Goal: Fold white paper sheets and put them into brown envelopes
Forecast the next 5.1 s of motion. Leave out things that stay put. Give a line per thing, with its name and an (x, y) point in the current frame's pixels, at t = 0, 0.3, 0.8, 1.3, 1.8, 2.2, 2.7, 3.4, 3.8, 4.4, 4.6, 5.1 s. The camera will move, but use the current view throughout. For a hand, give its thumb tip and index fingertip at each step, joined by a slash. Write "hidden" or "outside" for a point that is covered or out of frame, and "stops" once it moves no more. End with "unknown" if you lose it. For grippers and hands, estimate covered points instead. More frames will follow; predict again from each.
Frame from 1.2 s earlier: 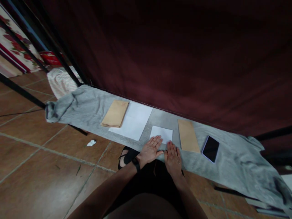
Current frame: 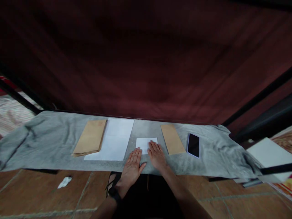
left hand: (145, 164)/(142, 152) (148, 156)/(148, 146) (146, 148)/(143, 140) (148, 155)/(147, 146) (151, 154)/(150, 146) (151, 155)/(154, 146) (140, 139)/(141, 138) (137, 150)/(140, 151) (136, 151)/(135, 148) (144, 151)/(140, 143) (142, 153)/(139, 144) (142, 153)/(139, 143)
right hand: (149, 151)/(149, 144) (153, 150)/(154, 142) (153, 150)/(153, 142) (156, 148)/(155, 142) (157, 145)/(156, 140) (159, 143)/(156, 140) (158, 143)/(156, 141) (150, 150)/(147, 143) (149, 155)/(149, 147) (151, 156)/(152, 147) (153, 156)/(156, 147) (149, 163)/(150, 152)

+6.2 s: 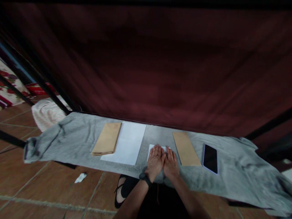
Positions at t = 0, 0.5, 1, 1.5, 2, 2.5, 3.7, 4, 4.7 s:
left hand: (163, 156)/(161, 148) (154, 158)/(152, 149) (154, 163)/(155, 154) (154, 167)/(153, 157) (148, 162)/(154, 158) (152, 150)/(152, 148) (164, 164)/(160, 153) (162, 168)/(156, 153) (162, 170)/(159, 156)

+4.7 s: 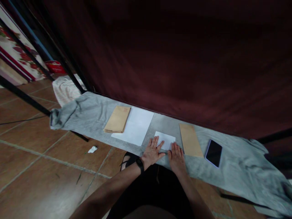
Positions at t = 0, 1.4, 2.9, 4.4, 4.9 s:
left hand: (164, 154)/(163, 142) (159, 141)/(158, 133) (163, 146)/(162, 137) (161, 159)/(163, 146) (160, 158)/(162, 146)
right hand: (169, 153)/(171, 144) (172, 139)/(170, 134) (169, 150)/(171, 142) (168, 150)/(173, 142) (165, 152)/(167, 144)

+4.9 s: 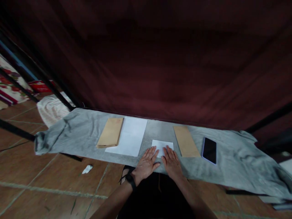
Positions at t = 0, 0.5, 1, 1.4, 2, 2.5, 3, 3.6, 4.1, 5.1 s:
left hand: (159, 165)/(159, 152) (162, 154)/(162, 145) (162, 154)/(162, 145) (162, 154)/(161, 144) (161, 154)/(161, 144) (160, 157)/(157, 146) (160, 168)/(162, 155) (158, 171)/(159, 157) (158, 169)/(159, 157) (159, 155)/(158, 145)
right hand: (163, 158)/(164, 149) (166, 158)/(167, 149) (165, 152)/(164, 144) (167, 152)/(170, 144) (166, 162)/(167, 152) (167, 163)/(169, 152) (166, 163)/(167, 153) (169, 169)/(168, 158) (161, 156)/(160, 148) unknown

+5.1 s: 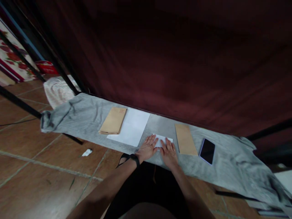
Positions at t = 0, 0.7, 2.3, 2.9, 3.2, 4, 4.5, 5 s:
folded white paper sheet: (161, 143) (160, 143) (168, 142) stops
brown envelope: (114, 120) (114, 120) (144, 138) (149, 143) (149, 145) (150, 150) (151, 154) (142, 148)
left hand: (158, 149)/(158, 139) (148, 141)/(150, 136) (148, 149)/(141, 150) (157, 160)/(159, 144) (153, 160)/(162, 141) (155, 160)/(163, 144) (151, 164)/(163, 150) (147, 154)/(150, 137)

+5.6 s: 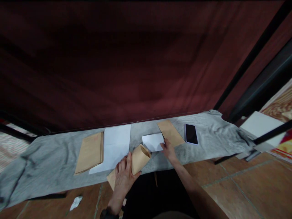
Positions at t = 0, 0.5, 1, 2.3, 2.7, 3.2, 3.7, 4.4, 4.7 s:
folded white paper sheet: (154, 142) (155, 150) (154, 150) hidden hidden hidden hidden hidden hidden
brown envelope: (129, 167) (129, 167) (136, 164) hidden (146, 141) (146, 133) (148, 135) (146, 141) (146, 141)
left hand: (136, 169)/(130, 153) (136, 170)/(130, 153) (143, 170)/(138, 151) (145, 156)/(140, 153) (154, 155)/(152, 154) (153, 150)/(150, 148) (151, 150)/(149, 147) (141, 149)/(142, 143) (152, 137)/(151, 131)
right hand: (161, 143)/(161, 143) (163, 146)/(163, 148) (155, 153)/(155, 157) unknown

